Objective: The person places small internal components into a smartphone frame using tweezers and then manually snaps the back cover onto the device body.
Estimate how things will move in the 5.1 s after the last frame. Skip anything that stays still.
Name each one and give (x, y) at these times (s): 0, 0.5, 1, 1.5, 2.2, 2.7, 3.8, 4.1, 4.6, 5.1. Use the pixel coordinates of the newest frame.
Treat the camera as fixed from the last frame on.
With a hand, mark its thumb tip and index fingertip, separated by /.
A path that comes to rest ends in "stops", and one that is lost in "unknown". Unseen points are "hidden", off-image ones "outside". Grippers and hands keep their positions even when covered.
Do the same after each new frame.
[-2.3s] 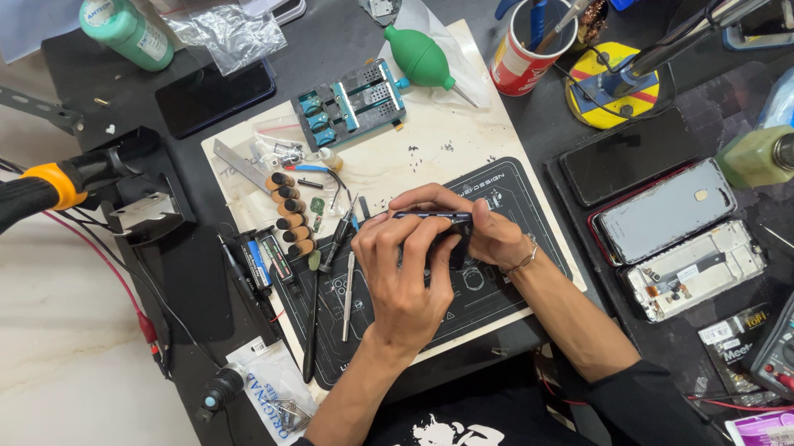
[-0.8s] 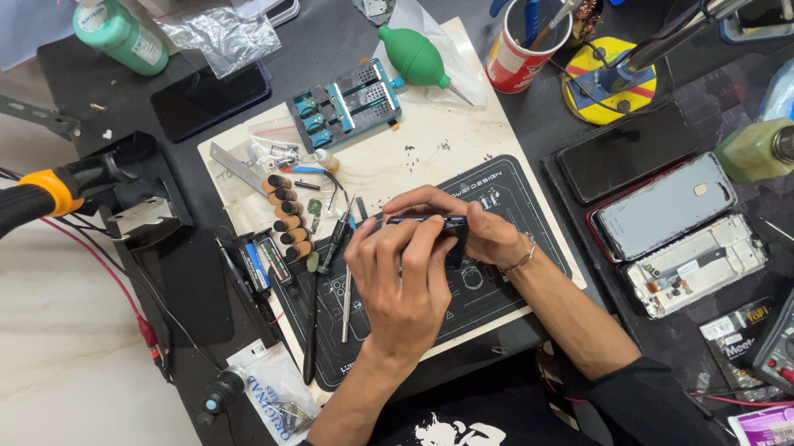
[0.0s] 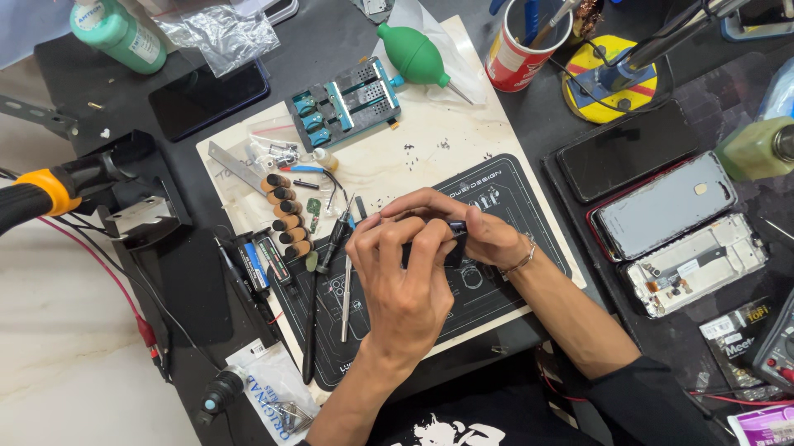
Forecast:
dark blue smartphone with back cover: (432, 238) (431, 237) (430, 235) (430, 232) (428, 228) (423, 226) (406, 226) (418, 216) (412, 221) (413, 220)
left hand: (447, 239)/(444, 227) (445, 233)/(448, 226) (445, 237)/(444, 227) (439, 238)/(445, 227) (402, 219)/(399, 209) (446, 244)/(426, 212) (394, 211)/(357, 201) (387, 211)/(365, 197) (395, 216)/(370, 204) (399, 216)/(372, 204)
right hand: (477, 209)/(392, 212) (474, 208)/(389, 211) (474, 205)/(389, 211) (476, 203)/(389, 208) (474, 181)/(395, 185) (465, 182)/(383, 184) (442, 247)/(392, 207) (455, 223)/(406, 195) (426, 227)/(390, 202) (425, 226)/(391, 201)

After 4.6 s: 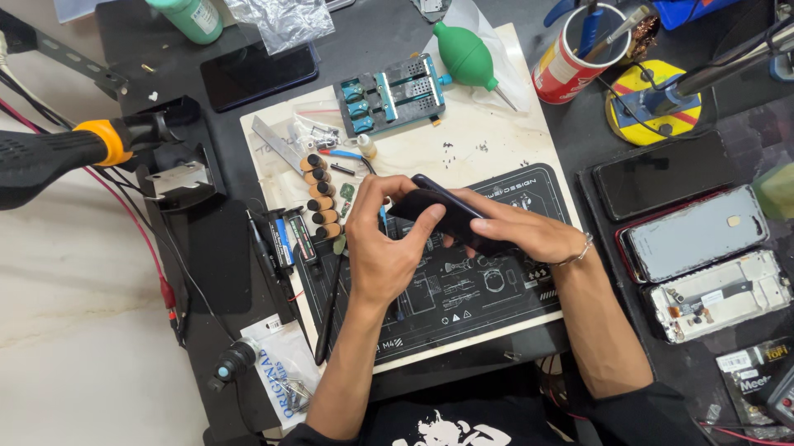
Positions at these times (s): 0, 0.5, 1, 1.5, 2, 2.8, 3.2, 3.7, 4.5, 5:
left hand: (438, 208)/(415, 192) (442, 207)/(418, 192) (444, 209)/(421, 189) (439, 212)/(418, 198) (442, 209)/(419, 189) (439, 211)/(422, 202) (439, 211)/(422, 203) (444, 211)/(430, 202) (454, 219)/(455, 199) (452, 217)/(448, 203)

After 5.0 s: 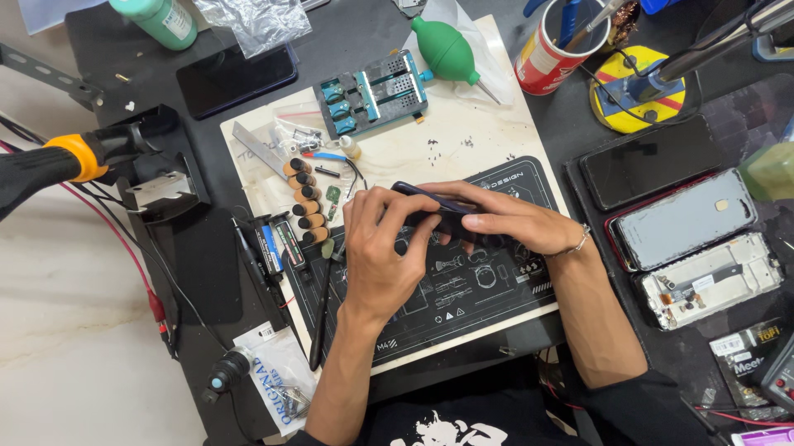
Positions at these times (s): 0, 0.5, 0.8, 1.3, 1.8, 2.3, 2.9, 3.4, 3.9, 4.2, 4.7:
dark blue smartphone with back cover: (447, 214) (445, 215) (449, 215) (446, 222) (435, 210) (428, 206) (431, 202) (433, 206) (432, 211) (430, 210) (422, 212)
left hand: (435, 219)/(430, 205) (430, 215)/(393, 203) (437, 216)/(405, 197) (443, 220)/(427, 204) (410, 208)/(394, 201) (406, 209)/(393, 200) (403, 212)/(398, 192) (404, 211)/(407, 190) (409, 219)/(412, 194) (412, 221)/(410, 202) (428, 221)/(405, 207)
right hand: (458, 218)/(415, 184) (460, 217)/(416, 183) (461, 216)/(416, 181) (459, 220)/(411, 196) (493, 183)/(422, 190) (482, 170)/(416, 189) (476, 176)/(421, 179) (473, 195)/(418, 179) (469, 207)/(414, 182) (466, 209)/(414, 182) (465, 217)/(411, 188)

